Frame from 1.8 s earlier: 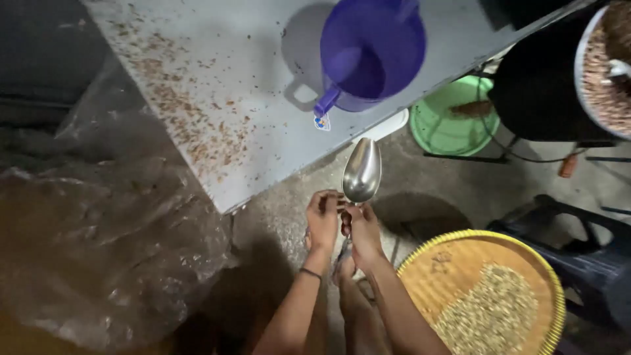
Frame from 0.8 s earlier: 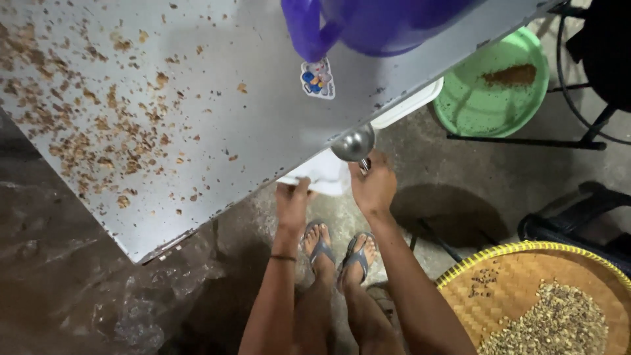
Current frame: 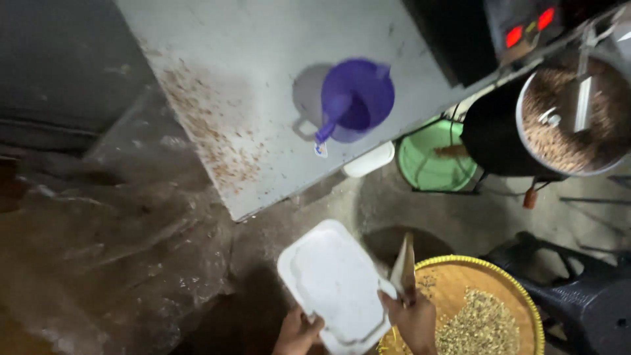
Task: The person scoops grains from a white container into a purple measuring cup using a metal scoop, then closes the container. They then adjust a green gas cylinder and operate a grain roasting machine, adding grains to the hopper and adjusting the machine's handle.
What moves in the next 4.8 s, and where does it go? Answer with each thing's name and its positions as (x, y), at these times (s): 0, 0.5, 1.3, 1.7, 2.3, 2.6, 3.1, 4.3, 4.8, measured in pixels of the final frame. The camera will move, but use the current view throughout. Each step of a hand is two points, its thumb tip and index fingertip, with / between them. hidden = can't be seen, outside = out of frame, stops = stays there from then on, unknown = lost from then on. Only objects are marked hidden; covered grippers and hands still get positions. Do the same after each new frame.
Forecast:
metal scoop: (405, 268) (420, 322) (309, 150) (268, 119) (308, 80) (352, 45) (373, 97) (353, 106) (359, 98)
white rectangular container: (335, 288) (301, 339) (206, 170) (171, 168) (218, 147) (227, 138) (225, 137) (212, 129) (220, 135)
white container lid: (334, 285) (302, 317) (218, 158) (187, 157) (224, 148) (231, 140) (229, 140) (220, 135) (233, 140)
left hand: (323, 317)/(319, 308) outside (173, 218)/(174, 214) (210, 253)/(174, 228) (339, 159)/(295, 131) (325, 131)/(291, 101) (322, 128)/(293, 103) (321, 119)/(291, 97) (190, 70)/(177, 48)
right hand: (382, 295)/(400, 311) (389, 352)/(420, 330) (307, 206)/(327, 190) (294, 164)/(311, 157) (350, 121)/(351, 118) (399, 73)/(393, 82) (427, 90)/(427, 92) (374, 73)/(371, 57) (254, 72)/(273, 63)

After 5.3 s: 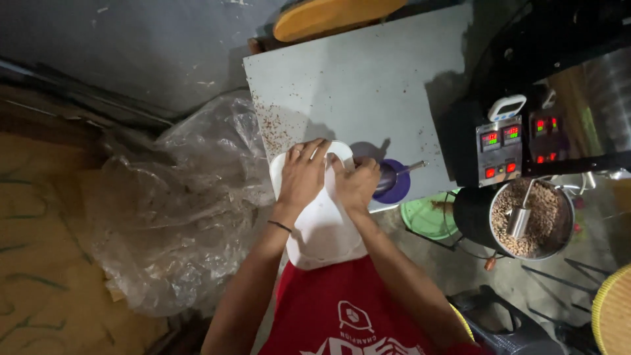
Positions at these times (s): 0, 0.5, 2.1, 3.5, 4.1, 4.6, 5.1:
white container lid: (319, 206) (321, 208) (276, 212) (381, 100) (374, 124) stops
left hand: (325, 162)/(332, 144) (329, 149)/(331, 145) (295, 265)/(282, 242) (362, 133)/(357, 119) (371, 153)/(367, 150) (367, 155)/(373, 145) (343, 217)/(347, 208)
right hand: (336, 160)/(356, 164) (331, 167)/(348, 169) (293, 182)/(291, 191) (388, 122)/(387, 125) (372, 140)/(373, 144) (416, 159)/(418, 151) (401, 177)/(399, 172)

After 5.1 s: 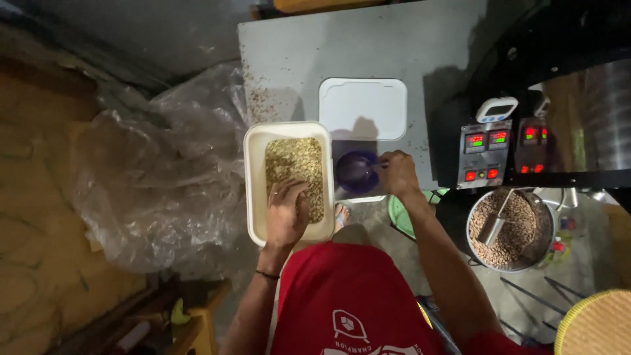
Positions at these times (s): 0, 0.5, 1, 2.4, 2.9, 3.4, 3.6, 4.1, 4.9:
metal scoop: (359, 171) (367, 168) (299, 182) (301, 193) (301, 188) (306, 189) (312, 185) (307, 184) (306, 185)
left hand: (302, 196)/(308, 187) (271, 214)/(268, 198) (257, 204)/(251, 206) (286, 164)/(299, 146) (287, 166)/(298, 152) (290, 169)/(294, 160) (293, 175)/(297, 161) (287, 175)/(291, 150) (294, 170)/(293, 152)
right hand: (377, 167)/(376, 161) (392, 162)/(394, 156) (314, 193)/(319, 184) (308, 213)/(311, 218) (298, 202)/(305, 216) (299, 197)/(310, 210) (295, 200)/(307, 205) (300, 204)/(311, 203) (300, 190)/(309, 199)

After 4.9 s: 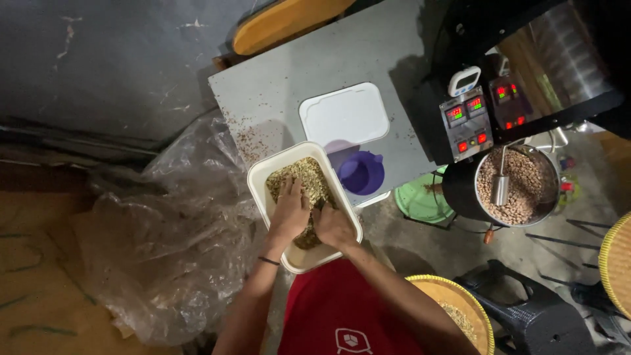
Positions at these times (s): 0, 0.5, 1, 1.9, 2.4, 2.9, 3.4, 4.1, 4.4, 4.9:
metal scoop: (317, 202) (318, 199) (309, 191) (339, 194) (380, 176) (375, 175) (367, 174) (325, 195) (314, 191) (308, 203)
left hand: (304, 192)/(298, 175) (305, 196)/(299, 178) (281, 192)/(283, 170) (297, 169)/(302, 156) (339, 153)/(341, 145) (352, 155)/(351, 145) (325, 170)/(329, 160) (284, 172)/(281, 165) (291, 176)/(282, 167) (295, 182)/(288, 173)
right hand: (314, 209)/(325, 215) (315, 205)/(323, 211) (324, 209)/(332, 212) (359, 211)/(360, 213) (401, 196)/(402, 207) (393, 185)/(400, 197) (394, 172)/(398, 178) (352, 229)/(354, 223) (331, 215)/(332, 200) (326, 216)/(329, 220)

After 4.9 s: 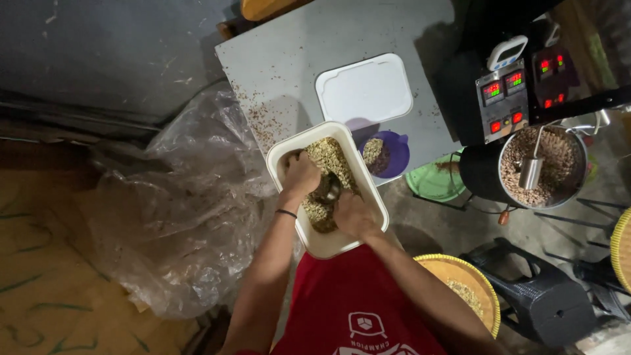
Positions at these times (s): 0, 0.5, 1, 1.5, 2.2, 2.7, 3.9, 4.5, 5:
metal scoop: (328, 187) (332, 185) (373, 214) stops
left hand: (312, 164)/(303, 154) (324, 174)/(316, 165) (373, 176)/(373, 175) outside outside outside outside outside (538, 100)/(549, 74)
right hand: (347, 200)/(348, 204) (327, 199)/(329, 206) (397, 193)/(399, 196) outside outside outside outside outside outside

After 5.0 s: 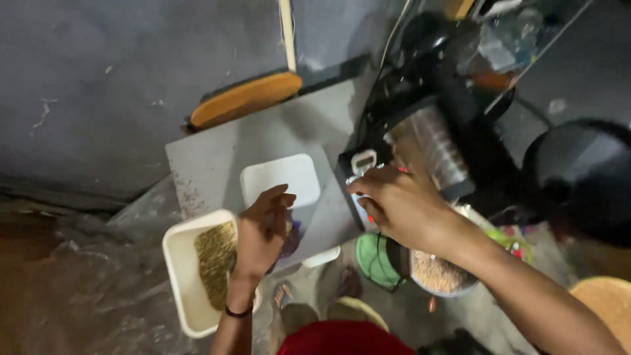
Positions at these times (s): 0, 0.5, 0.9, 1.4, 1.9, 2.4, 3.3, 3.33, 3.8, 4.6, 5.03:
metal scoop: (216, 292) (216, 292) (215, 283) (216, 273) (235, 281) (228, 270) (218, 258) (216, 256) (205, 265) (217, 272) (240, 254)
left hand: (279, 206)/(286, 188) (215, 261)/(215, 253) (207, 266)/(206, 248) (209, 252)/(214, 228) (206, 250)/(223, 233) (209, 250)/(222, 237) (182, 258)/(199, 242) (179, 259)/(195, 242) (152, 269)/(174, 247) (168, 250)/(183, 237) (188, 240)/(202, 218)
right hand: (367, 207)/(353, 198) (241, 289)/(240, 286) (227, 279)/(226, 266) (217, 284)/(227, 288) (239, 305)/(241, 312) (227, 286)/(242, 293) (219, 277)/(233, 275) (215, 278)/(230, 275) (213, 295)/(222, 300) (229, 300)/(235, 304) (248, 289)/(256, 293)

